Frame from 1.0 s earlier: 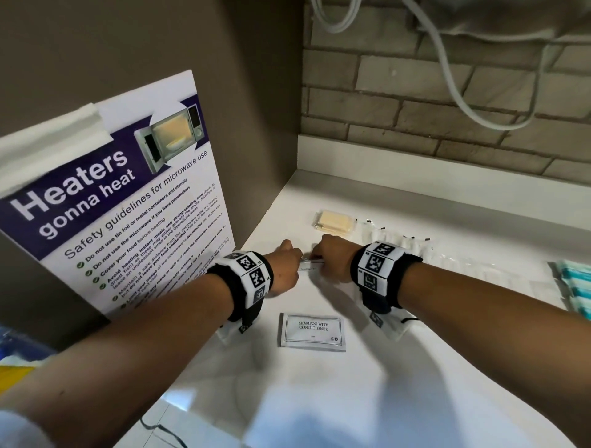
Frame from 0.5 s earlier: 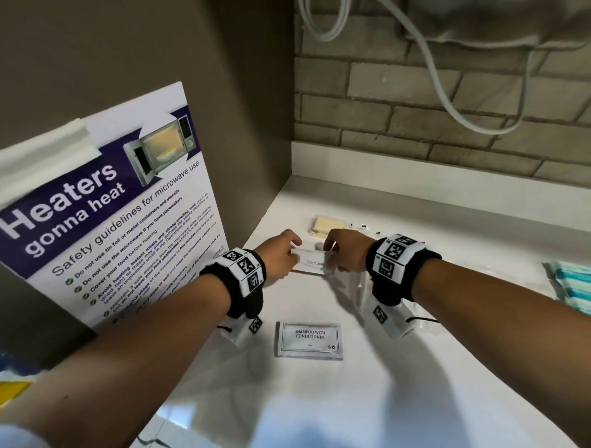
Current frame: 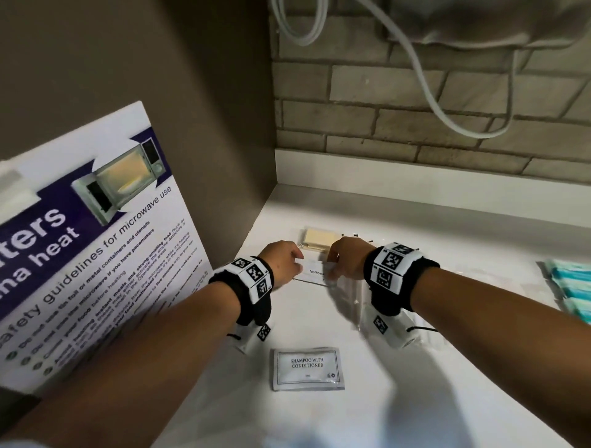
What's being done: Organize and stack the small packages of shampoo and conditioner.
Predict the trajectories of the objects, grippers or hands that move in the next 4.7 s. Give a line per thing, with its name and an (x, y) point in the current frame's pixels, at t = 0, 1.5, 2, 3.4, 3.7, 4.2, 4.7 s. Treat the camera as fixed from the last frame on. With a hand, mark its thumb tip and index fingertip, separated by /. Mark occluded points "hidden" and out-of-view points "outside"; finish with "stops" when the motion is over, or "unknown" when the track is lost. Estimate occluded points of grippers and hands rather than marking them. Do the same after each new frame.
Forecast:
shampoo with conditioner sachet: (307, 369) (307, 369) (307, 369) (308, 300) (312, 294) (309, 299) (313, 303)
left hand: (299, 264)/(301, 258) (300, 275)/(303, 261) (303, 282)/(297, 253) (293, 325)/(306, 295) (296, 312)/(313, 286) (292, 316)/(307, 287) (303, 269)/(301, 249)
right hand: (331, 275)/(331, 267) (331, 284)/(335, 266) (316, 293)/(316, 269) (313, 327)/(319, 307) (317, 319)/(327, 302) (316, 323)/(325, 305) (324, 265)/(343, 252)

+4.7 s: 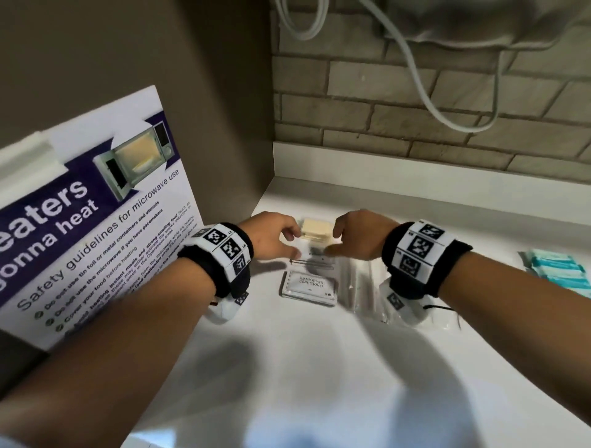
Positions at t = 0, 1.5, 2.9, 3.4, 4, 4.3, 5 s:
wrapped cream soap bar: (317, 228) (312, 204) (312, 210) (309, 216) (318, 229) stops
left hand: (301, 255)/(299, 236) (307, 216)/(312, 199) (309, 223)/(310, 201) (305, 223)/(307, 210) (322, 229)/(308, 213) (308, 240)/(314, 215) (309, 239)/(316, 223)
right hand: (321, 250)/(338, 239) (301, 227)/(309, 204) (310, 233)/(310, 223) (316, 227)/(318, 216) (324, 226)/(326, 222) (319, 240)/(322, 223) (327, 243)/(332, 229)

